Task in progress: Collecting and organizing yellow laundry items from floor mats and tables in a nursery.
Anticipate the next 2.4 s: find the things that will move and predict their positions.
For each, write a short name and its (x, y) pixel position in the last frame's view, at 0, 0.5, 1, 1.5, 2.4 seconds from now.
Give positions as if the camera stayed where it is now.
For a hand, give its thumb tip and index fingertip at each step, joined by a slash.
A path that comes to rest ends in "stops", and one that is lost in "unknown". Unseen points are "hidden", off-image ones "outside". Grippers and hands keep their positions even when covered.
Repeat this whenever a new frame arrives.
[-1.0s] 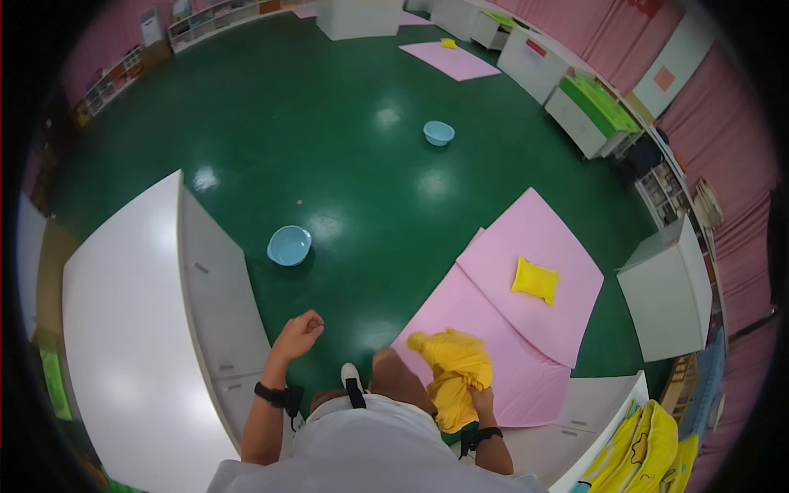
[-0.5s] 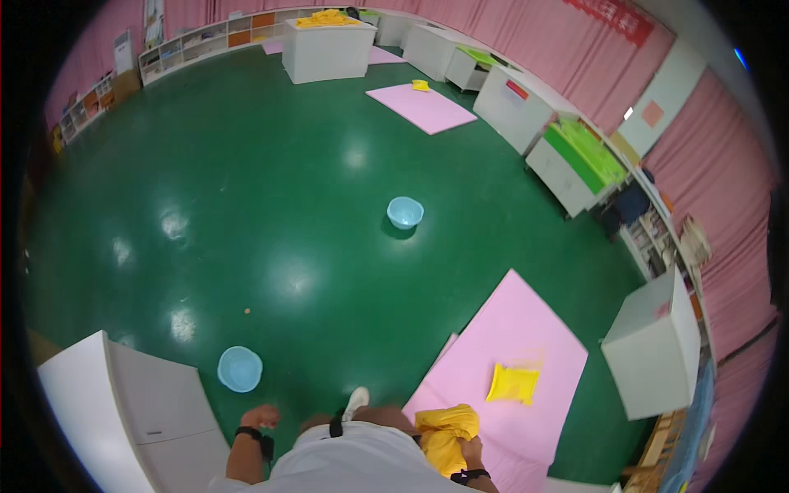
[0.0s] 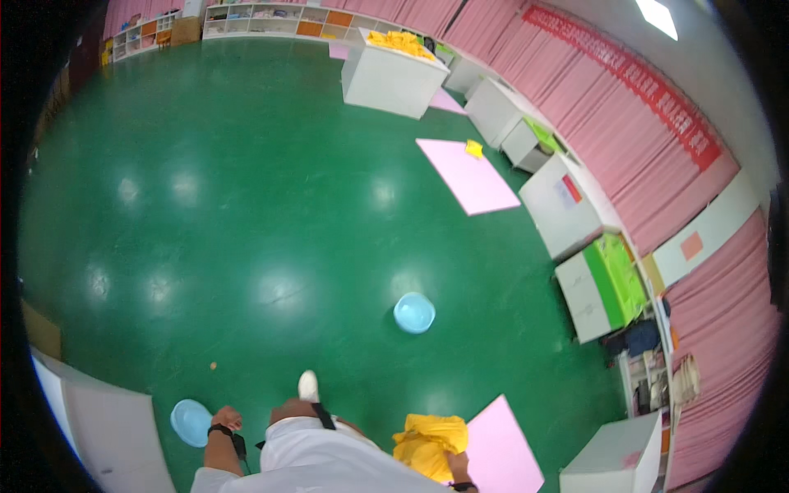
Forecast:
crumpled yellow cloth: (430, 445) (444, 298) (435, 169) (429, 110) (414, 63)
left hand: (236, 421)/(233, 422) (318, 246)/(316, 250) (324, 205)/(323, 209) (389, 107)/(387, 115) (409, 62)/(407, 64)
right hand: (444, 449)/(451, 444) (461, 295)/(466, 295) (447, 166)/(452, 167) (447, 111)/(448, 115) (416, 62)/(418, 61)

